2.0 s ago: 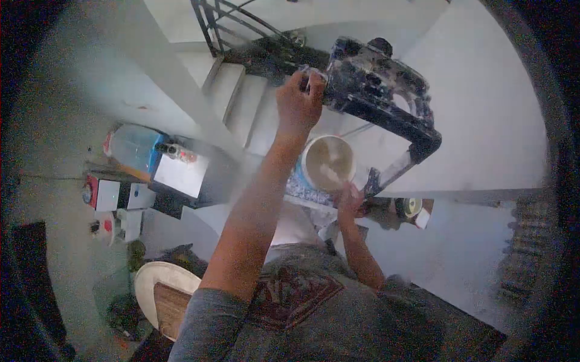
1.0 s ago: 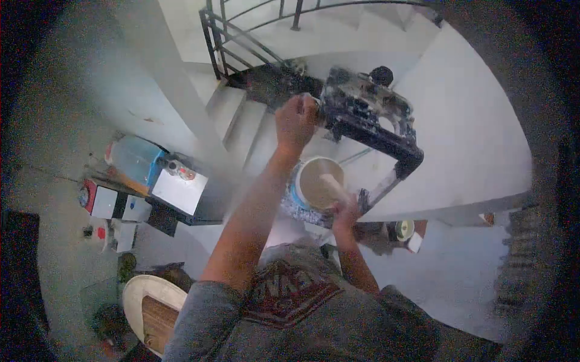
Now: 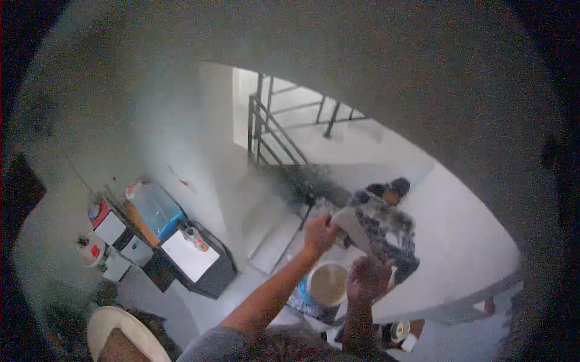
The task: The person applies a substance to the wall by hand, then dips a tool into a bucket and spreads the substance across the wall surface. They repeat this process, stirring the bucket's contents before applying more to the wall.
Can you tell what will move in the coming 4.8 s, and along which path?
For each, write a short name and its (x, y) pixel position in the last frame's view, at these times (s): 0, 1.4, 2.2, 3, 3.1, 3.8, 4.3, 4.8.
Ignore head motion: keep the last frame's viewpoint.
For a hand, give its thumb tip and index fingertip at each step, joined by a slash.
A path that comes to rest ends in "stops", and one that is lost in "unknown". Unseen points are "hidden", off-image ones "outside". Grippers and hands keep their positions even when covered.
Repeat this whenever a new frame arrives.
paint-covered brush: (356, 233) outside outside hidden hidden hidden hidden hidden
right hand: (390, 258)/(373, 244) outside outside (161, 28)/(180, 9) (174, 2)/outside outside outside outside

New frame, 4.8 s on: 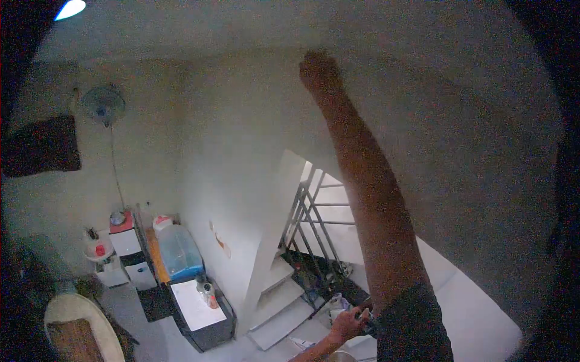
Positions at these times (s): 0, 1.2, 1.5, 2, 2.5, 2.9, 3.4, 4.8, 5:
paint-covered brush: hidden hidden hidden hidden hidden hidden hidden (304, 115) (308, 104)
right hand: (301, 64)/(305, 61) (288, 76)/(298, 69) (288, 94)/(302, 86) (307, 116)/(315, 115) (317, 102)/(329, 102) (319, 81)/(328, 67) (317, 75)/(326, 66) (294, 118)/(304, 113) (319, 88)/(330, 80)

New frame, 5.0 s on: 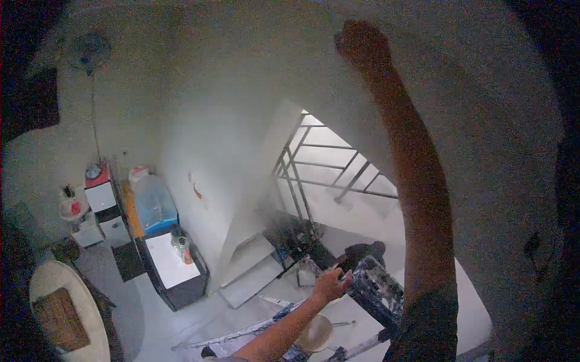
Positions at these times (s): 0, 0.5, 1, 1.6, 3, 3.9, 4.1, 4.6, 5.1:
paint-covered brush: (320, 49) (336, 24) (322, 99) (318, 93) (306, 80) hidden hidden hidden hidden
right hand: (334, 36)/(345, 32) (319, 31)/(329, 26) (304, 80)/(312, 66) (296, 65)/(310, 68) (315, 40)/(307, 56) (267, 100)/(260, 93) (247, 89)/(237, 81) (247, 82)/(238, 72) (256, 98)/(247, 88)

